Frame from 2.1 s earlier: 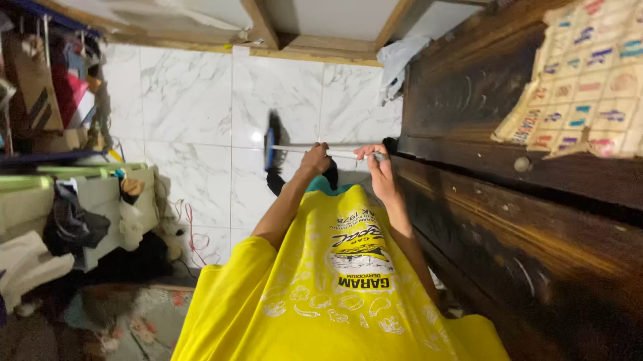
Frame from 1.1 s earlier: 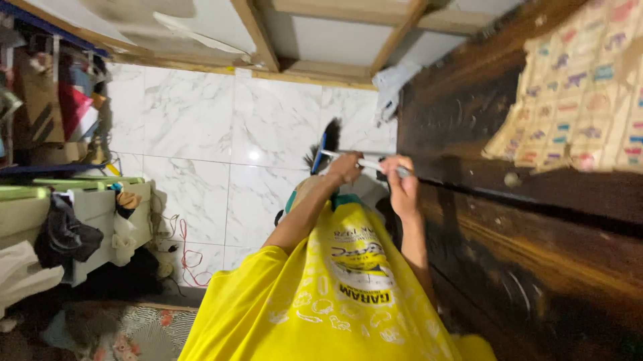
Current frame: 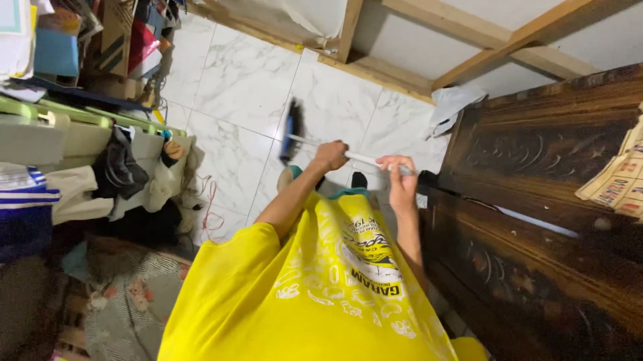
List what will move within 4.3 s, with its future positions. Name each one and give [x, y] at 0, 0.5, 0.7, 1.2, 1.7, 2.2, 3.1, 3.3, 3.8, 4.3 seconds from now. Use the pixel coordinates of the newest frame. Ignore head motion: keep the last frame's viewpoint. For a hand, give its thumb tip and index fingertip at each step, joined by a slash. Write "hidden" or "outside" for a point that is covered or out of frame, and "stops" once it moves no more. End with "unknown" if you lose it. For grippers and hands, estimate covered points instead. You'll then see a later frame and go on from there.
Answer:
broom with white handle and blue head: [313, 144] [310, 154] [290, 147] [317, 154] [300, 143] [329, 151] [358, 157] [338, 151] [396, 173] [360, 153]
left hand: [348, 158]/[346, 153] [343, 175]/[341, 168] [327, 168]/[322, 161] [349, 176]/[347, 168] [336, 166]/[331, 159] [362, 178]/[361, 168] [380, 188]/[378, 181] [361, 181]/[357, 173] [393, 197]/[394, 194] [370, 179]/[368, 172]
right hand: [393, 163]/[389, 164] [371, 178]/[369, 179] [359, 173]/[357, 175] [368, 180]/[369, 182] [376, 174]/[374, 177] [405, 178]/[402, 188] [440, 206]/[430, 220] [422, 198]/[410, 208] [425, 216]/[422, 224] [433, 201]/[424, 212]

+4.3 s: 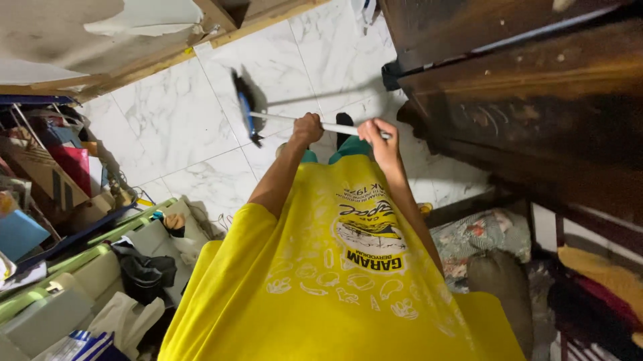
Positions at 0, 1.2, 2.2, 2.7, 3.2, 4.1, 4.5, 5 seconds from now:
broom with white handle and blue head: [287, 119] [357, 91] [279, 121] [269, 120] [229, 162] [245, 149] [225, 157] [239, 143]
left hand: [324, 126]/[318, 121] [390, 99]/[384, 99] [332, 111]/[322, 110] [313, 120]/[305, 113] [273, 149]/[268, 144] [289, 137]/[289, 133] [280, 142]/[276, 142] [291, 121]/[289, 126]
right hand: [370, 120]/[371, 136] [458, 71]/[451, 91] [351, 87]/[353, 102] [311, 111]/[317, 123] [272, 134]/[275, 143] [292, 128]/[293, 137] [282, 133]/[288, 142] [286, 126]/[299, 135]

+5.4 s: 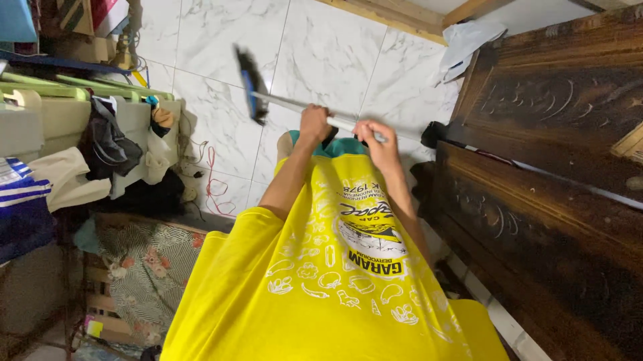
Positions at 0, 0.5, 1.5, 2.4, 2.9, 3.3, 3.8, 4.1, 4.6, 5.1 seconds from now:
broom with white handle and blue head: [292, 106] [305, 96] [294, 102] [331, 101] [309, 91] [368, 86] [374, 99] [393, 89] [425, 106] [394, 116]
left hand: [327, 123]/[331, 117] [350, 107]/[347, 110] [334, 117]/[329, 120] [357, 122]/[359, 120] [342, 114]/[337, 113] [399, 115]/[389, 115] [391, 123]/[387, 122] [417, 116]/[413, 116] [446, 129]/[435, 127] [422, 131]/[408, 132]
right hand: [363, 125]/[358, 134] [386, 120]/[384, 135] [373, 130]/[366, 138] [396, 128]/[391, 137] [382, 126]/[375, 136] [443, 128]/[435, 140] [443, 131]/[434, 138] [489, 126]/[477, 140] [500, 138]/[490, 147] [490, 143]/[483, 156]

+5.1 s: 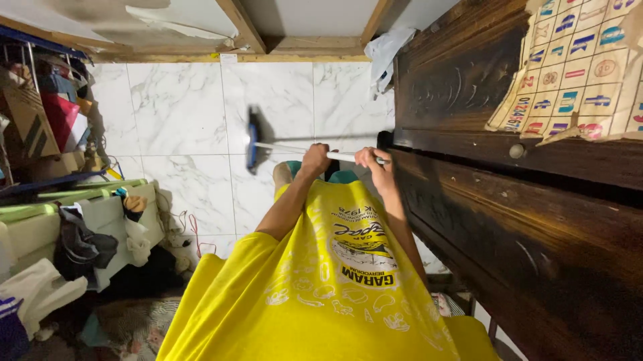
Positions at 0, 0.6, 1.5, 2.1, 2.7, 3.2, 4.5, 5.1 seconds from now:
broom with white handle and blue head: [292, 149] [301, 152] [315, 151] [297, 151] [282, 149] [262, 150] [232, 147] [232, 144]
left hand: [338, 151]/[328, 154] [342, 155]/[333, 156] [344, 154]/[341, 151] [334, 156]/[333, 150] [323, 148]/[318, 144] [303, 149]/[303, 147] [274, 156]/[275, 150] [277, 152]/[277, 150]
right hand: [365, 151]/[367, 164] [377, 160]/[376, 171] [374, 160]/[373, 170] [369, 156]/[367, 166] [354, 143]/[352, 153] [314, 144]/[316, 152] [272, 160]/[271, 168] [289, 159]/[288, 170]

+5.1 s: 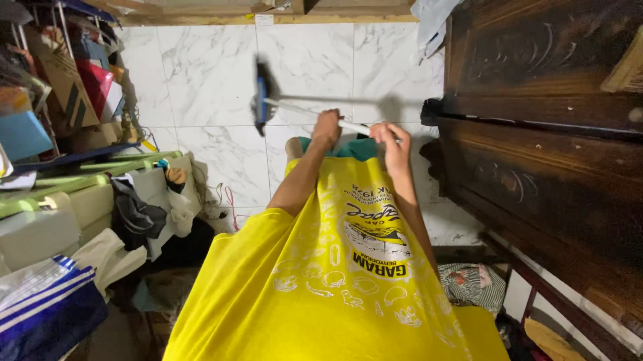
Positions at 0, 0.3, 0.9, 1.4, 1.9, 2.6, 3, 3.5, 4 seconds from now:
broom with white handle and blue head: [302, 112] [352, 95] [363, 98] [345, 105] [378, 96] [398, 96] [384, 103] [361, 111] [396, 100]
left hand: [339, 122]/[338, 120] [381, 117]/[382, 110] [388, 105]/[384, 101] [373, 101]/[369, 102] [400, 98]/[399, 95] [418, 103]/[415, 96] [403, 109]/[399, 103] [384, 116]/[383, 112] [427, 110]/[420, 100]
right hand: [382, 127]/[378, 139] [434, 112]/[429, 125] [443, 88]/[439, 101] [441, 94]/[436, 105] [482, 84]/[481, 99] [501, 89]/[498, 104] [477, 104]/[469, 116] [464, 111]/[467, 125] [512, 104]/[507, 121]

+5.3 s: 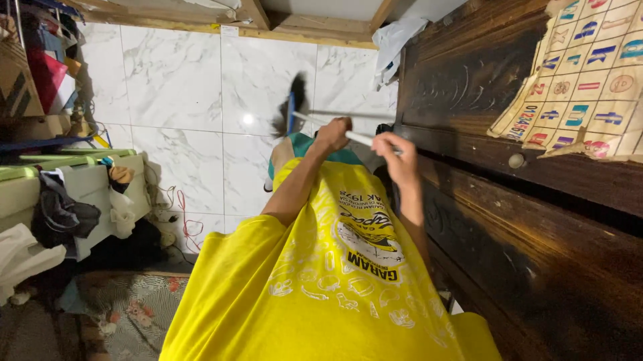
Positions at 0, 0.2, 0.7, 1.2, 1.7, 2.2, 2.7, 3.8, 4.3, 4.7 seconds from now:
broom with white handle and blue head: [320, 123] [318, 115] [301, 137] [267, 130] [292, 133] [298, 131] [286, 123] [332, 120] [296, 119] [339, 117]
left hand: [348, 135]/[347, 130] [352, 133]/[353, 124] [331, 145]/[332, 142] [308, 135]/[303, 133] [333, 139]/[329, 133] [329, 141]/[329, 135] [325, 135]/[322, 131] [365, 132]/[360, 127] [330, 131]/[327, 128] [374, 126]/[370, 123]
right hand: [379, 142]/[374, 146] [406, 135]/[403, 146] [361, 145]/[360, 153] [343, 126]/[339, 137] [369, 120]/[366, 130] [353, 131]/[354, 142] [368, 130]/[368, 144] [401, 128]/[398, 136] [375, 128]/[373, 142] [426, 122]/[426, 128]

